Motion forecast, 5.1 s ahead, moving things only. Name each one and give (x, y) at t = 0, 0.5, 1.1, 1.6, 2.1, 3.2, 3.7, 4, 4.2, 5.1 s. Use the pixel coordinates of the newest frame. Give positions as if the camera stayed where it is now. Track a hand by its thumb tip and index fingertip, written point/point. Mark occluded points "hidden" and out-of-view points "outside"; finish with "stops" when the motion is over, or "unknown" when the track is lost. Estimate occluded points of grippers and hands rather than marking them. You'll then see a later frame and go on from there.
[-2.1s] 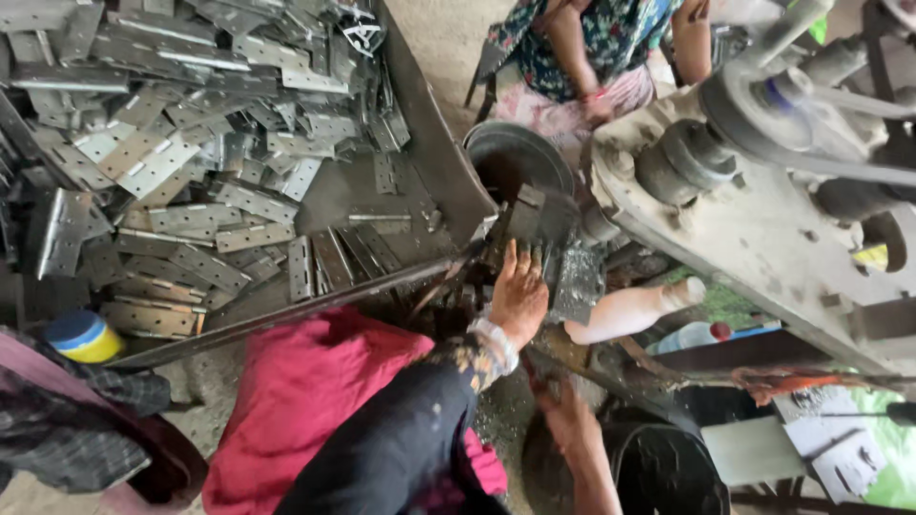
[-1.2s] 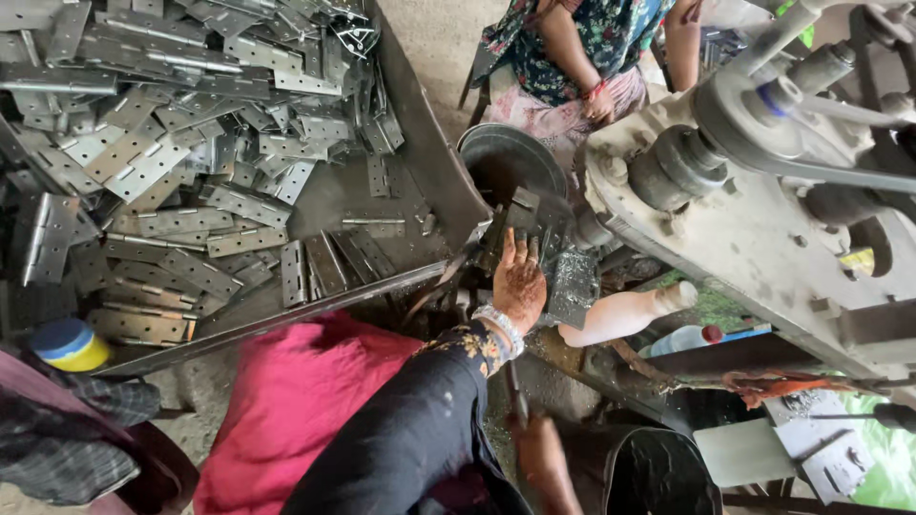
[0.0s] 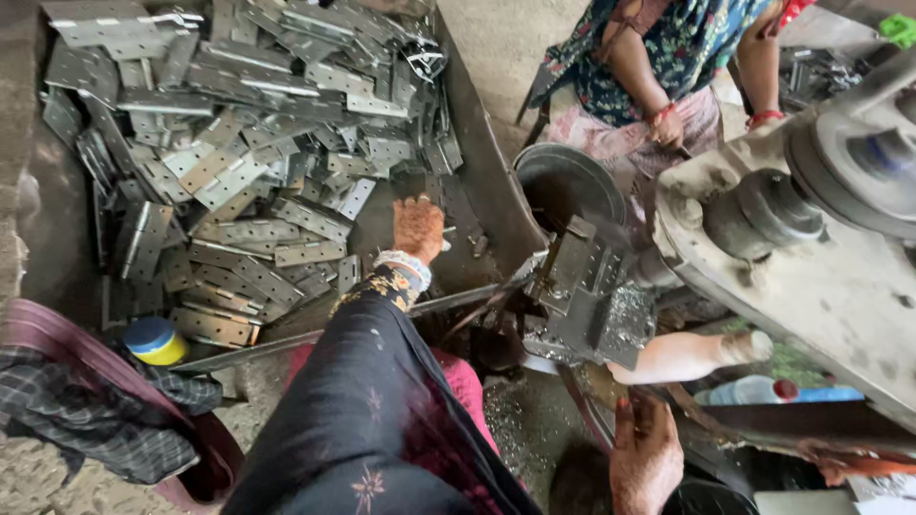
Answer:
steel hinge: (434, 190) (434, 190) (427, 197) (417, 219) (511, 272) (568, 312) (576, 303) (575, 302) (580, 305) (581, 287)
reddish metal lever handle: (600, 432) (596, 438) (586, 431) (587, 442) (581, 412) (558, 422) (553, 438) stops
left hand: (445, 243)/(437, 217) (438, 256)/(432, 215) (425, 225)/(415, 206) (421, 234)/(417, 200) (504, 274)/(503, 260) (570, 356)/(566, 317) (570, 347)/(567, 310) (565, 347)/(566, 315) (567, 347)/(567, 320) (570, 327)/(567, 305)
right hand: (621, 399)/(639, 400) (619, 411)/(630, 409) (612, 427)/(621, 418) (611, 425)/(624, 414) (600, 405)/(618, 402) (559, 429)/(575, 437) (547, 446)/(559, 455) (552, 453)/(552, 462) (554, 451)/(555, 459) (555, 452)/(549, 454)

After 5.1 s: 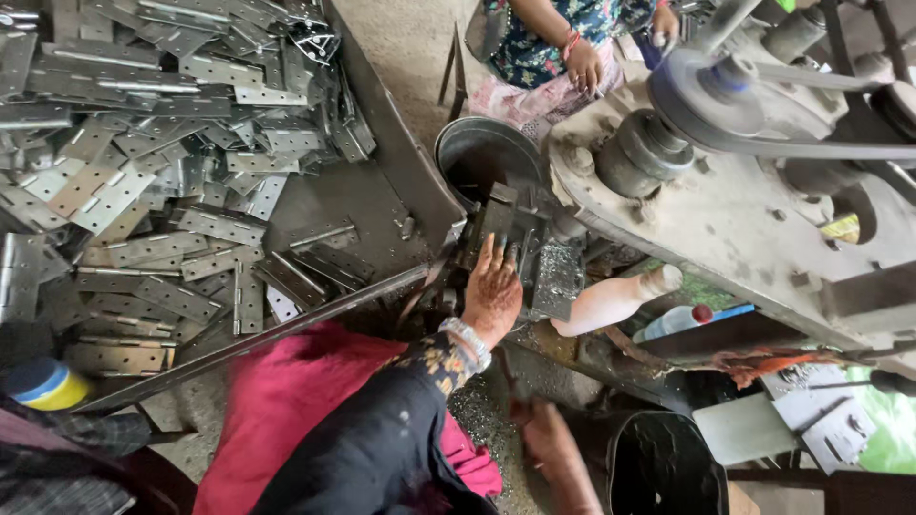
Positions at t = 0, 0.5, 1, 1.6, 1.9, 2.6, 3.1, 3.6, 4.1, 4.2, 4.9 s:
steel hinge: (515, 246) (517, 231) (509, 280) (509, 278) (516, 257) (516, 252) (518, 241) (517, 230) (320, 246) hidden hidden
steel hinge: hidden hidden hidden hidden hidden hidden hidden hidden hidden (322, 270) (430, 270)
reddish metal lever handle: (515, 393) (519, 382) (533, 394) (527, 381) (524, 384) (523, 382) (519, 397) (509, 404) (534, 394) (536, 395) (526, 374)
left hand: (513, 286)/(508, 265) (516, 269)/(511, 252) (509, 323)/(507, 288) (518, 320)/(508, 295) (519, 294)/(510, 283) (514, 284)/(509, 266) (515, 279)/(512, 260) (527, 266)/(519, 249) (331, 242)/(323, 234) (342, 272)/(339, 252) (408, 263)/(415, 256)
right hand: (521, 406)/(516, 409) (525, 409)/(523, 421) (551, 378)/(559, 359) (514, 388)/(536, 386) (517, 393)/(533, 395) (521, 401)/(523, 414) (520, 401)/(522, 412) (510, 406)/(519, 413) (548, 359)/(563, 357) (551, 361)/(562, 356) (542, 353)/(551, 351)

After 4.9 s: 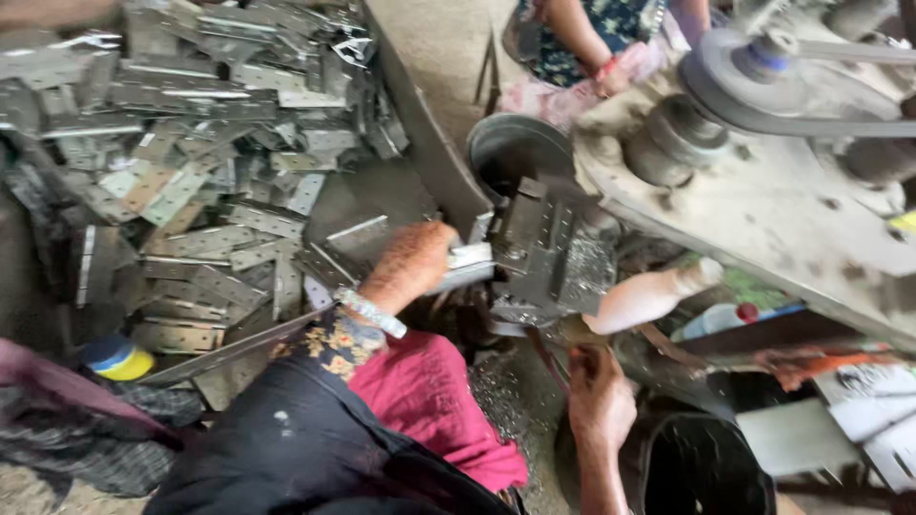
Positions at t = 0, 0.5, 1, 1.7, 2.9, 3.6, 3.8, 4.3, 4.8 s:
steel hinge: (464, 265) (549, 280) (546, 251) (552, 228) (562, 257) (550, 267) (548, 263) (550, 257) (554, 234)
reddish metal lever handle: (557, 373) (559, 369) (546, 397) (556, 364) (566, 369) (570, 350) (563, 356) stops
left hand: (443, 256)/(450, 250) (546, 317)/(537, 299) (553, 292)/(543, 272) (550, 274)/(546, 255) (566, 292)/(558, 262) (556, 293)/(547, 253) (520, 315)/(527, 296) (543, 286)/(547, 255) (557, 239)/(559, 218)
right hand: (575, 353)/(585, 351) (550, 366)/(570, 352) (536, 398)/(557, 396) (552, 383)/(577, 369) (575, 358)/(588, 340) (578, 325)/(589, 322) (577, 345)/(591, 333) (573, 355)/(585, 342) (568, 350)/(584, 342)

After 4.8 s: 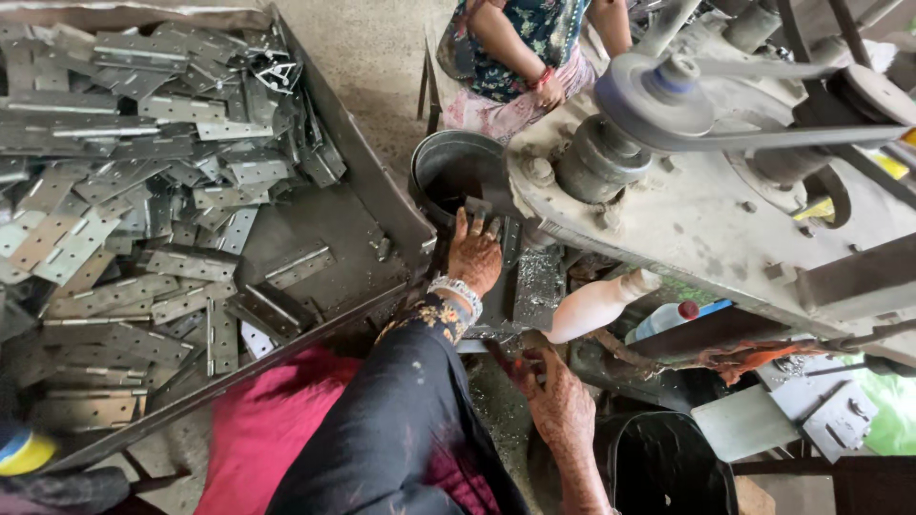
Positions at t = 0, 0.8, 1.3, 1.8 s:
steel hinge: (495, 243) (501, 273) (484, 276) (488, 272)
reddish metal lever handle: (512, 369) (520, 373) (511, 372) (508, 397)
left hand: (499, 248)/(499, 227) (512, 305)/(512, 292) (491, 316)/(485, 291) (493, 303)/(483, 288)
right hand: (519, 361)/(534, 349) (526, 367)/(537, 348) (517, 373)/(532, 354) (515, 407)/(535, 410)

